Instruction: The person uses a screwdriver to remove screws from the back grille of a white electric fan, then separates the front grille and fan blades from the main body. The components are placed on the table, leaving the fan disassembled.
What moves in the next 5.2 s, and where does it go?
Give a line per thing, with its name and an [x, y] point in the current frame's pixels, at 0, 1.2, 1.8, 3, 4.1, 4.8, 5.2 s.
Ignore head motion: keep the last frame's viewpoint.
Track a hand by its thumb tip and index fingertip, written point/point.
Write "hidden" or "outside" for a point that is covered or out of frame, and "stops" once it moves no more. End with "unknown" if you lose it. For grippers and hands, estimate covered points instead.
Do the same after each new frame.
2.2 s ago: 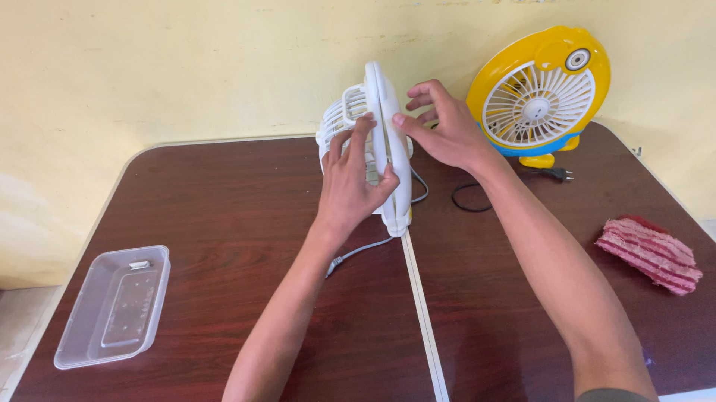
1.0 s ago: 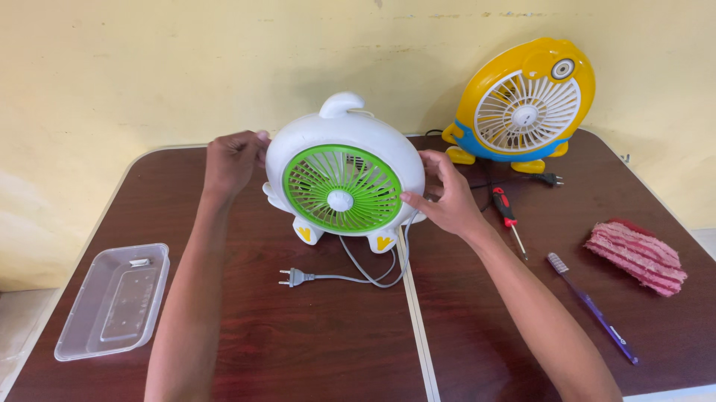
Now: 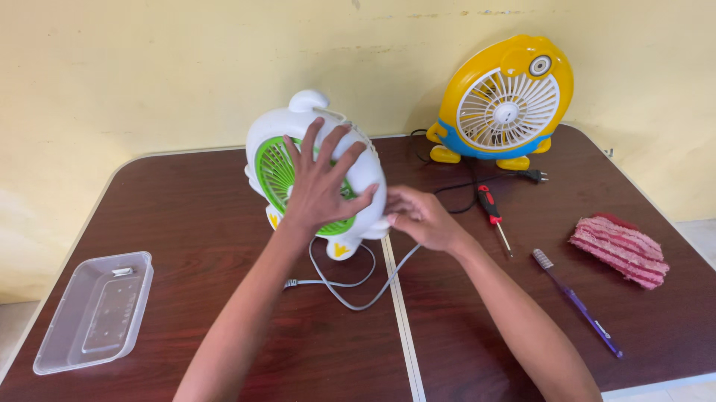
white fan front cover with green grille: [308, 179] [291, 169] [291, 164] [290, 157] [240, 149] [278, 162] [289, 181]
left hand: [375, 191]/[361, 146] [315, 210]/[293, 192] [330, 211]/[309, 139] [315, 216]/[301, 145] [249, 205]/[276, 136] [318, 178]/[290, 118] [314, 164]/[274, 85]
right hand: [388, 216]/[378, 197] [324, 216]/[335, 191] [317, 219]/[335, 195] [323, 241]/[330, 193] [332, 229]/[345, 218] [335, 230]/[348, 219] [328, 175]/[351, 140]

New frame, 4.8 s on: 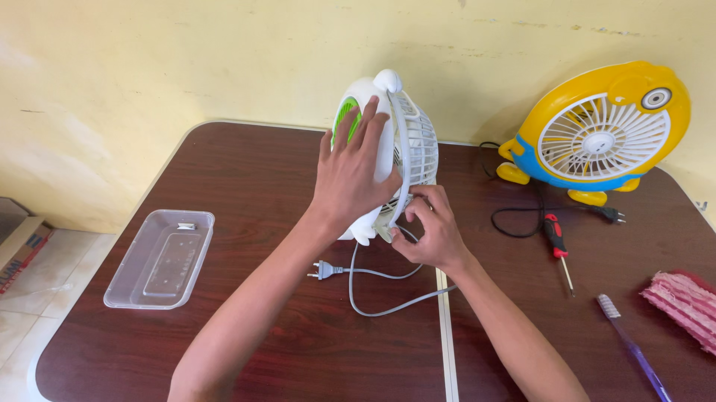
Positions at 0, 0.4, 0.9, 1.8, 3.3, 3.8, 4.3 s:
white fan body with rear grille and blades: [409, 154] [410, 155] [387, 156] [397, 158] [385, 155] [394, 165] [393, 162]
white fan front cover with green grille: [358, 151] [361, 172] [330, 162] [353, 165] [283, 183] [269, 191] [257, 155]
left hand: [393, 173]/[381, 108] [391, 159]/[367, 71] [373, 124]/[379, 56] [382, 103]/[372, 78] [334, 109]/[352, 60] [309, 114]/[315, 87] [252, 124]/[246, 95]
right hand: [396, 229]/[413, 220] [404, 173]/[436, 141] [388, 166]/[395, 93] [390, 164]/[400, 107] [412, 137]/[411, 103] [445, 125]/[427, 101] [442, 134]/[453, 86]

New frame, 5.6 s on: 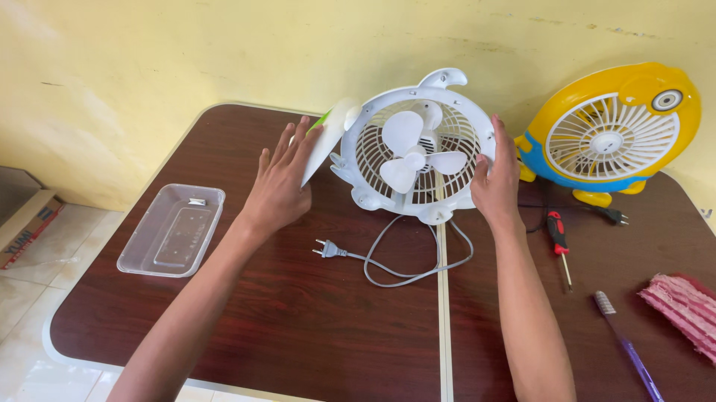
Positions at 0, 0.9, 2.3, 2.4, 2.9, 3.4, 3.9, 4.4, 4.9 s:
white fan body with rear grille and blades: [416, 156] [424, 164] [433, 160] [433, 155] [430, 163] [428, 162] [436, 167] [430, 175] [431, 176]
white fan front cover with green grille: [324, 140] [308, 133] [296, 153] stops
red and black screwdriver: [559, 246] [559, 246] [559, 246] [559, 246] [567, 249] [577, 197] [583, 104] [534, 119] [534, 124]
left hand: [299, 185]/[317, 126] [307, 167]/[333, 127] [380, 162]/[379, 121] [401, 168]/[406, 124] [397, 147]/[389, 112] [407, 147]/[396, 150] [424, 146]/[413, 153] [448, 110]/[459, 97] [453, 107]/[462, 96]
right hand: [478, 158]/[496, 117] [500, 150]/[501, 127] [595, 205]/[613, 175] [596, 224]/[616, 193] [565, 262]/[558, 253] [602, 188]/[589, 199] [632, 110]/[613, 111] [559, 133]/[554, 130] [550, 139]/[546, 138]

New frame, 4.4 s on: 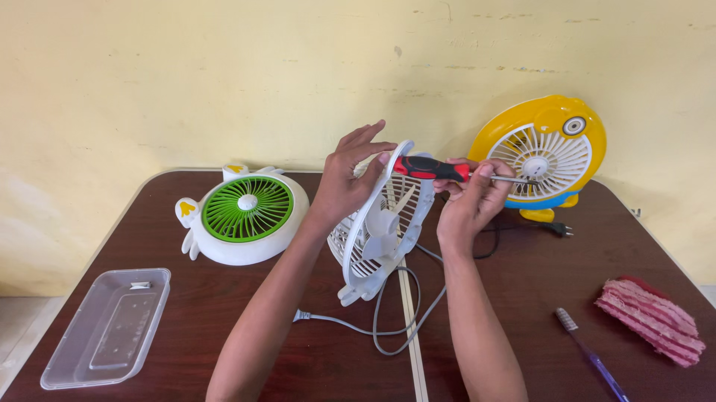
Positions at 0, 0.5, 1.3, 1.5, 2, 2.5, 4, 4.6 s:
red and black screwdriver: [456, 172] [455, 177] [476, 171] [468, 169] [463, 163] [464, 157] [430, 184] [298, 237]
left hand: [385, 159]/[393, 146] [390, 155]/[396, 144] [386, 153]/[391, 143] [385, 151]/[393, 137] [387, 155]/[392, 138] [388, 153]/[393, 143] [279, 196]/[277, 189] [114, 310]/[110, 305]
right hand: [489, 169]/[485, 165] [482, 176]/[479, 173] [508, 172]/[502, 168] [497, 169]/[492, 167] [486, 160]/[482, 156] [462, 157]/[465, 146] [424, 180]/[427, 171] [287, 241]/[290, 223]

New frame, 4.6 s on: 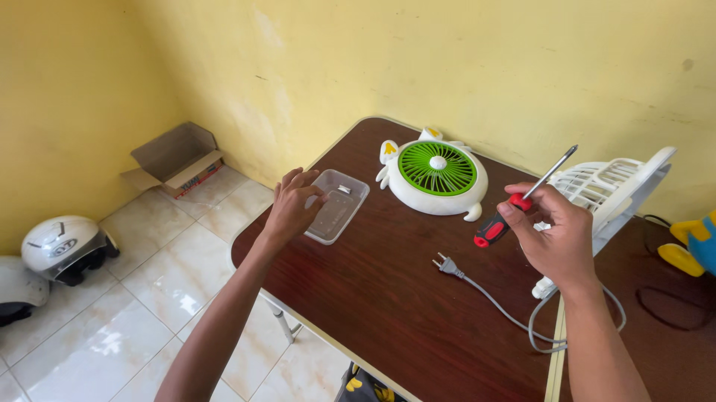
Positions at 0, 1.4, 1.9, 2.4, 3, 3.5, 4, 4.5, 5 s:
white fan body with rear grille and blades: [595, 207] [595, 207] [595, 207] [595, 207] [622, 219] [622, 211] [625, 208] [629, 209] [623, 210]
red and black screwdriver: [518, 204] [624, 341] [593, 335] [608, 346] [635, 383] [626, 390] [609, 370] [587, 344] [582, 335]
left hand: [325, 201]/[323, 196] [528, 291]/[540, 280] [529, 293]/[537, 285] [534, 294]/[544, 286] [552, 296]/[634, 284] [591, 297]/[698, 290] [625, 289]/outside [609, 263]/[649, 224] [598, 267]/[633, 228]
right hand: [501, 204]/[509, 191] [607, 335]/[631, 335] [578, 330]/[599, 331] [596, 340]/[617, 343] [613, 390]/[640, 364] outside/[625, 380] [598, 366]/[622, 357] [588, 348]/[596, 328] [586, 340]/[591, 319]

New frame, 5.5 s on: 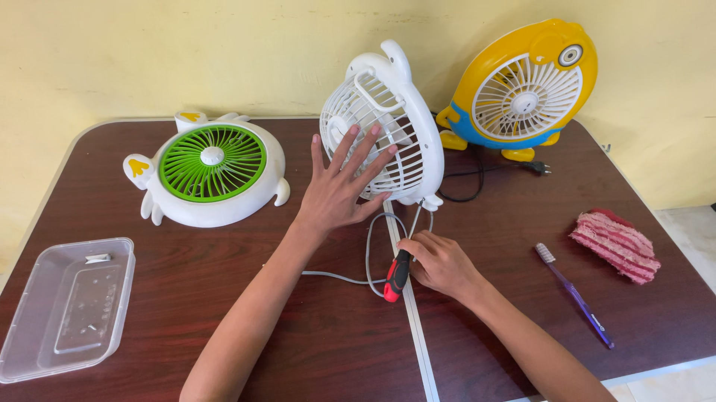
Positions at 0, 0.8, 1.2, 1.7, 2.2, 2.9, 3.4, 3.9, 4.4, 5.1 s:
white fan body with rear grille and blades: [381, 132] [382, 133] [380, 137] [380, 137] [380, 137] [380, 137] [380, 137] [380, 137] [380, 137] [380, 158]
red and black screwdriver: [404, 257] [398, 273] [456, 241] [421, 243] [425, 238] [232, 238] [99, 245] [207, 213] [448, 194] [450, 190]
small metal screw: hidden hidden hidden [388, 258] [386, 257] [195, 282] [70, 276] hidden hidden hidden
left hand: [388, 194]/[393, 148] [386, 196]/[392, 151] [354, 238]/[357, 189] [368, 297]/[368, 248] [360, 298]/[355, 247] [165, 336]/[124, 289] [68, 377]/[11, 340] [148, 315]/[109, 270] [301, 195]/[287, 127] [434, 129]/[420, 53]
right hand: [410, 256]/[403, 244] [400, 276]/[396, 262] [449, 244]/[448, 232] [417, 250]/[412, 238] [420, 246]/[415, 234] [228, 250]/[218, 239] [93, 256]/[87, 245] [200, 224]/[193, 210] [442, 202]/[436, 183] [449, 188]/[431, 182]

